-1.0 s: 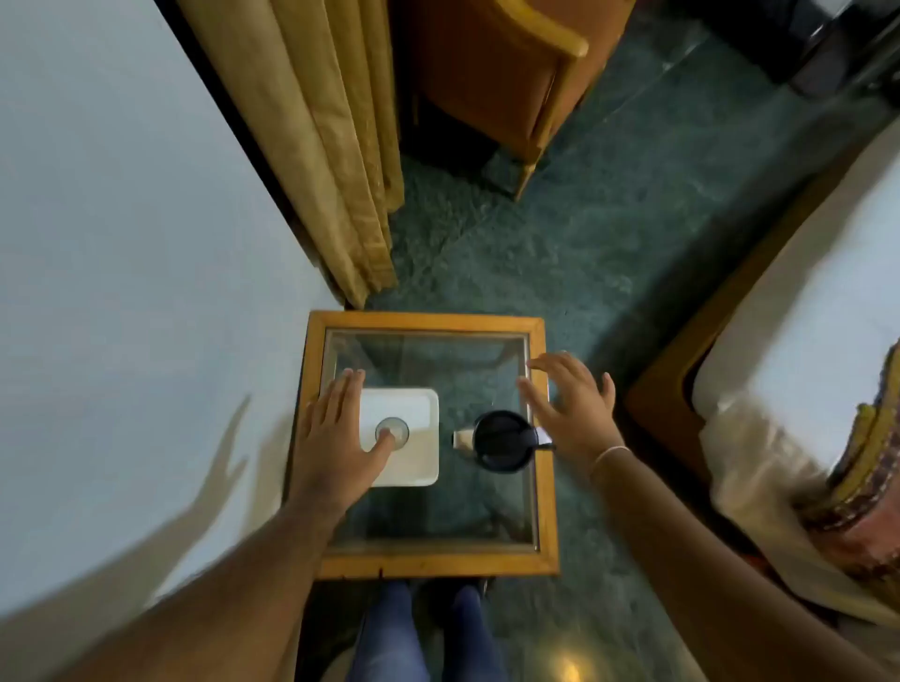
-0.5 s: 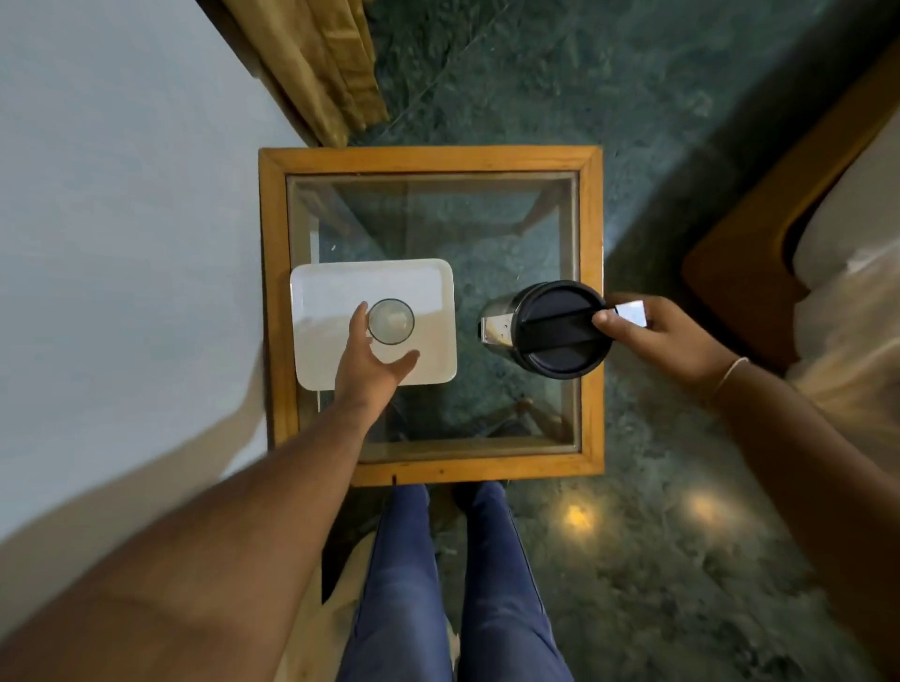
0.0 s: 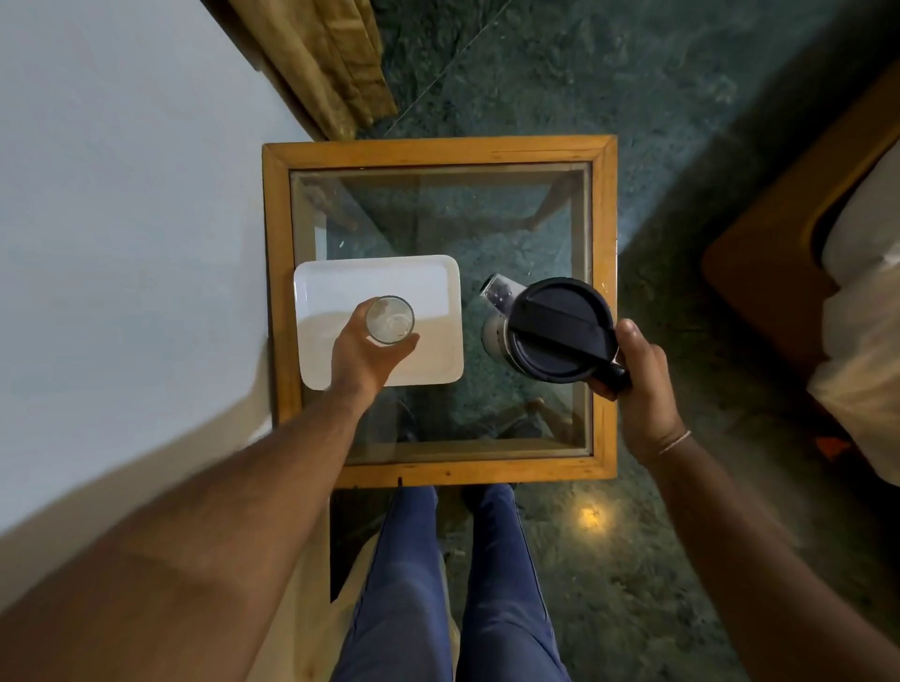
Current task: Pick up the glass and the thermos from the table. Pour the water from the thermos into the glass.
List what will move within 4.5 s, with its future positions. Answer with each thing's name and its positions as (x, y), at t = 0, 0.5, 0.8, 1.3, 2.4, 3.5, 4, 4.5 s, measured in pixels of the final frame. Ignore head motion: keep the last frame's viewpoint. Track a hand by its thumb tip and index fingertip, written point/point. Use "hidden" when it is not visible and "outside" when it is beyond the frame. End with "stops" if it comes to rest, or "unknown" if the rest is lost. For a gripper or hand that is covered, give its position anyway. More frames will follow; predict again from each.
clear drinking glass: (390, 321) (375, 280) hidden hidden hidden hidden hidden hidden
steel thermos with black lid: (553, 330) (604, 255) hidden hidden hidden hidden hidden hidden
left hand: (418, 330)/(383, 299) (431, 304)/(381, 248) unknown
right hand: (618, 322)/(583, 370) (781, 208)/(696, 333) unknown

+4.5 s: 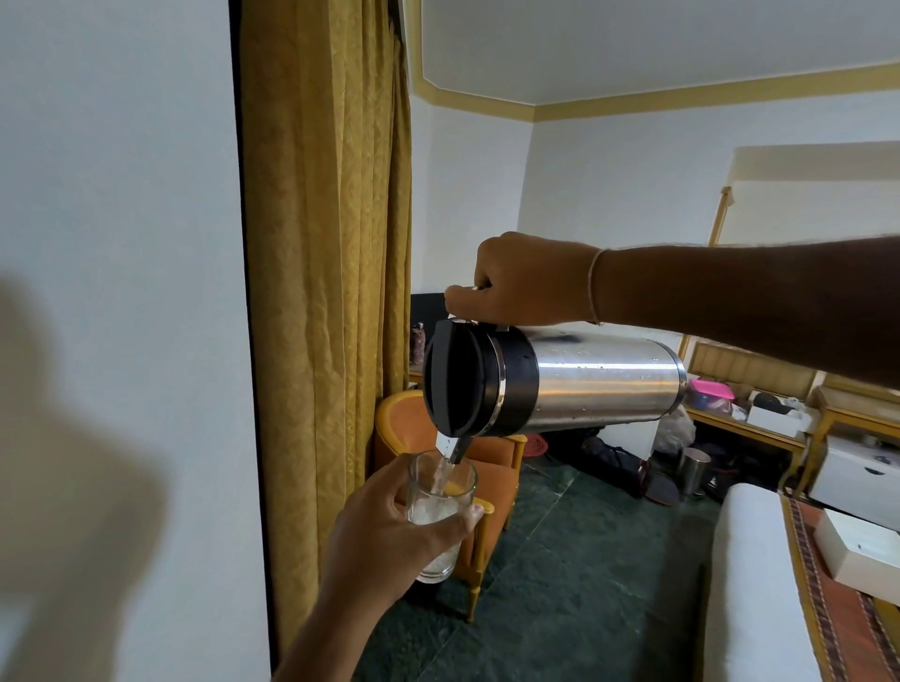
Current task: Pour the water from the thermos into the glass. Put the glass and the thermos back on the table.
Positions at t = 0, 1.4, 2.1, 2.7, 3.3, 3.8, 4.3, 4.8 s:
clear drinking glass: (440, 515) (449, 513) (444, 540) (420, 639) outside outside outside outside
steel thermos with black lid: (551, 380) (555, 410) (546, 513) (519, 649) outside outside outside outside
left hand: (485, 513)/(451, 474) (491, 511)/(457, 478) (490, 544)/(456, 498) (453, 638)/(417, 600) outside outside outside outside
right hand: (446, 290)/(514, 294) (475, 299)/(540, 325) (561, 358)/(613, 410) (597, 547)/(595, 599) outside outside outside outside

